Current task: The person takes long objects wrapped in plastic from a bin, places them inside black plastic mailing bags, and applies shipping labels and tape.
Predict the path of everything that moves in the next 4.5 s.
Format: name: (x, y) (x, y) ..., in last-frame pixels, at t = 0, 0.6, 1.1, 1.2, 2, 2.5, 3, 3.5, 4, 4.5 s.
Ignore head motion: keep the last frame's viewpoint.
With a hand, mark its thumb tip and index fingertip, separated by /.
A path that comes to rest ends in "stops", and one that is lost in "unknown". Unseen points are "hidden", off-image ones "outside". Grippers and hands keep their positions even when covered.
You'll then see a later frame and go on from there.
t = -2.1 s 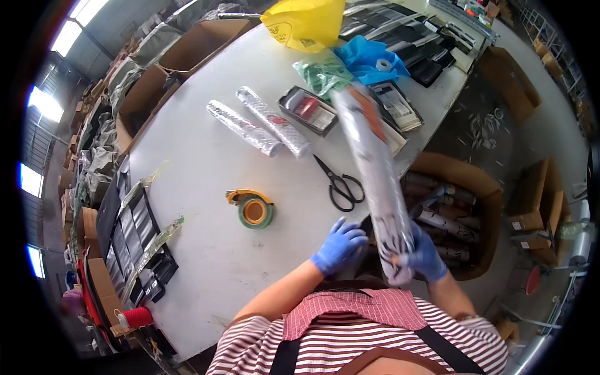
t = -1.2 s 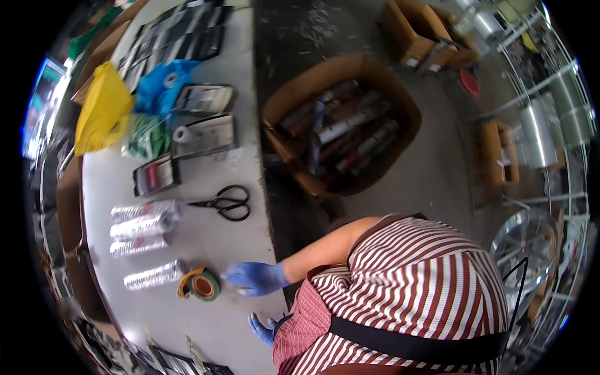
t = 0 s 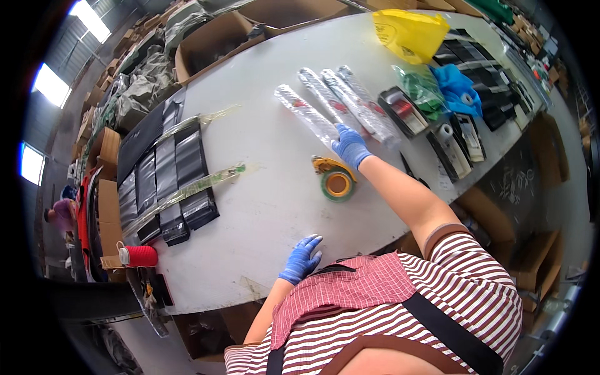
plastic-wrapped white roll with red parrot print: (310, 118) (273, 109) (263, 204) (260, 201) (277, 179) (272, 176) (294, 164) (306, 192) (333, 205) (333, 195)
black plastic mailing bag: hidden hidden hidden hidden (182, 176) (195, 175) (190, 174) (253, 209) (247, 191) (261, 204)
left hand: (320, 254)/(320, 237) (224, 213)/(230, 206) (266, 231)/(287, 229) (259, 227)/(286, 226) (175, 181)/(174, 175) (200, 205)/(200, 201) (199, 200)/(198, 202) (289, 229)/(286, 228) (272, 233)/(268, 229) (284, 225)/(279, 221)
right hand: (331, 139)/(336, 124) (304, 124)/(307, 107) (274, 210)/(281, 217) (273, 211)/(279, 216) (298, 207)/(304, 183) (299, 210)/(303, 180) (313, 186)/(319, 165) (318, 215)/(319, 197) (350, 230)/(346, 209) (353, 218)/(351, 207)

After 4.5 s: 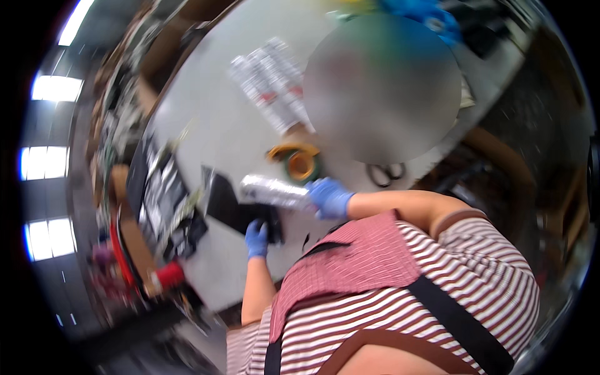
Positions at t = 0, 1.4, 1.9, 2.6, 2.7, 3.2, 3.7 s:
plastic-wrapped white roll with red parrot print: (286, 194) (301, 220) (293, 226) (283, 202) (283, 202) hidden hidden
black plastic mailing bag: (239, 211) (227, 208) (247, 177) (222, 154) (221, 157) (284, 181) (257, 162)
left hand: (265, 223)/(261, 220) (259, 221)/(259, 219) (270, 224)/(262, 225) (256, 196)/(257, 196) (256, 196)/(257, 197) (315, 241)/(316, 238) (288, 210)/(287, 210)
right hand: (317, 209)/(313, 197) (341, 226)/(318, 205) (322, 237)/(305, 214) (252, 181)/(262, 171) (245, 178)/(252, 172) (338, 233)/(334, 231) (298, 214)/(299, 210)

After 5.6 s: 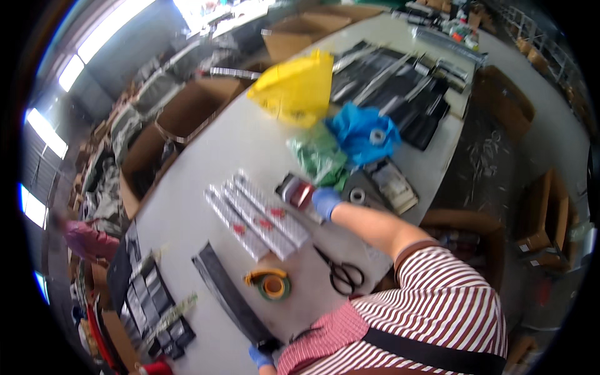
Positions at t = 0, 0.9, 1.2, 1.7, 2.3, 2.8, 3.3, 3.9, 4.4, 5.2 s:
small green and white accessory packet: hidden hidden hidden (323, 171) (328, 177) (296, 300) (280, 340) hidden hidden hidden
left hand: (273, 340)/(264, 339) (253, 342)/(260, 337) (262, 345)/(262, 341) (263, 344)/(260, 342) (270, 341)/(269, 341) (261, 341)/(249, 333) (264, 339)/(258, 337) (266, 337)/(262, 335) (266, 338)/(262, 336) (257, 327)/(261, 325)
right hand: (318, 201)/(318, 202) (321, 200)/(321, 201) (321, 190)/(321, 188) (326, 176)/(324, 175) (330, 174)/(330, 173) (293, 300)/(296, 295) (275, 334)/(276, 334) (270, 329)/(267, 327) (269, 326)/(267, 324) (280, 320)/(283, 316)

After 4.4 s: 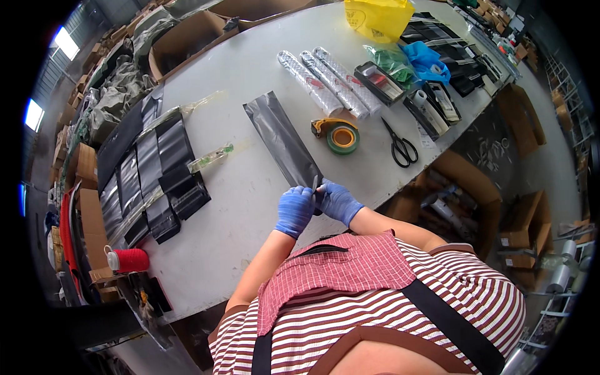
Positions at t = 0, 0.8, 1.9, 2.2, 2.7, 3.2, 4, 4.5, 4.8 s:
black plastic mailing bag: (283, 145) (287, 153) (288, 150) (288, 148) (291, 157) (291, 154) (288, 151) (281, 145) (277, 144)
left hand: (314, 197)/(310, 195) (295, 194)/(297, 195) (298, 202)/(300, 203) (298, 202)/(299, 203) (292, 204)/(289, 200) (298, 204)/(311, 194) (309, 194)/(302, 183) (307, 204)/(301, 190) (298, 191)/(296, 194)
right hand: (319, 186)/(317, 183) (329, 184)/(330, 182) (307, 214)/(307, 210) (312, 212)/(311, 208) (417, 235)/(420, 234) (393, 227)/(396, 225) (333, 202)/(331, 204) (324, 170)/(320, 170) (314, 173)/(315, 170)

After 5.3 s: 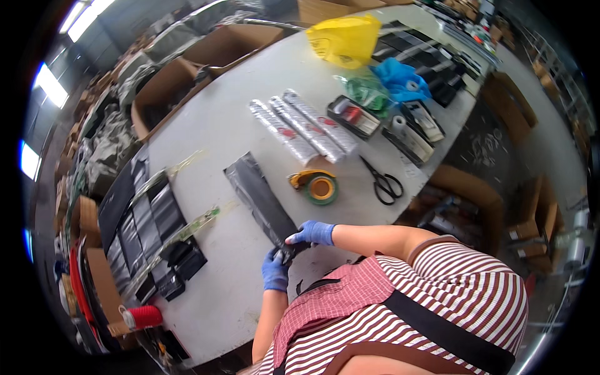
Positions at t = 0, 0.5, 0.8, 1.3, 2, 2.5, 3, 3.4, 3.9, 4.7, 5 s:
black plastic mailing bag: (263, 204) (270, 207) (262, 216) (264, 216) (268, 213) (268, 213) (268, 213) (268, 213) (268, 213) (268, 213) (272, 216)
white shipping label: hidden (417, 142) (405, 143) (403, 144) (382, 165) (371, 175) (348, 178) (340, 188) (351, 212) (265, 205) (256, 210)
white label backing paper: hidden hidden hidden hidden hidden hidden hidden hidden (350, 218) (426, 220) hidden
left hand: (283, 250)/(281, 245) (298, 247)/(274, 227) (295, 242)/(265, 231) (287, 243)/(262, 231) (378, 195)/(368, 182) (365, 199)/(359, 194) (353, 200)/(342, 194) (347, 209)/(334, 201) (346, 221)/(343, 217) (266, 231)/(263, 222) (287, 204)/(278, 198)
right hand: (289, 242)/(301, 238) (383, 173)/(379, 170) (411, 156)/(412, 153) (409, 158)/(410, 155) (384, 182)/(380, 180) (378, 186)/(372, 186) (380, 194)/(373, 200) (372, 201)/(368, 207) (355, 220)/(351, 220) (430, 225)/(435, 226) (412, 240)/(418, 238)

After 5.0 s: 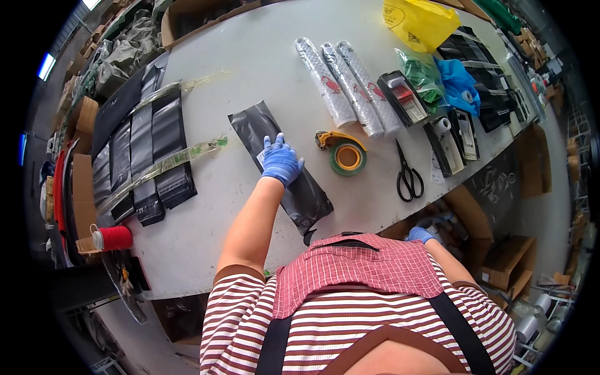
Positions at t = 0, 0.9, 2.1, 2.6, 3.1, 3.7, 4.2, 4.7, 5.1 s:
plastic-wrapped white roll with red parrot print: (325, 82) (325, 82) (325, 82) (325, 82) (325, 82) (325, 82) (325, 82) (322, 84) (308, 95)
black plastic mailing bag: (281, 169) (267, 186) (249, 192) (243, 187) (226, 187) (231, 179) hidden hidden hidden
yellow tape dispenser with green tape: (345, 155) (340, 175) (297, 224) (320, 220) (307, 212) (316, 174) stops
white shipping label: (266, 157) (265, 182) (242, 179) (231, 175) (221, 172) (226, 171) hidden hidden hidden
left hand: (300, 161)/(292, 151) (292, 206)/(290, 201) (265, 243)/(243, 230) (265, 241)/(241, 231) (239, 231)/(253, 226) (265, 200)/(259, 197) (157, 11)/(169, 0) (162, 169)/(159, 163) (179, 183)/(176, 178)
right hand: (404, 239)/(409, 239) (344, 174)/(340, 163) (316, 231)/(305, 206) (338, 227)/(317, 205) (300, 215)/(291, 199) (289, 207)/(291, 204) (290, 79)/(287, 67) (327, 103)/(342, 87) (323, 113)/(321, 119)

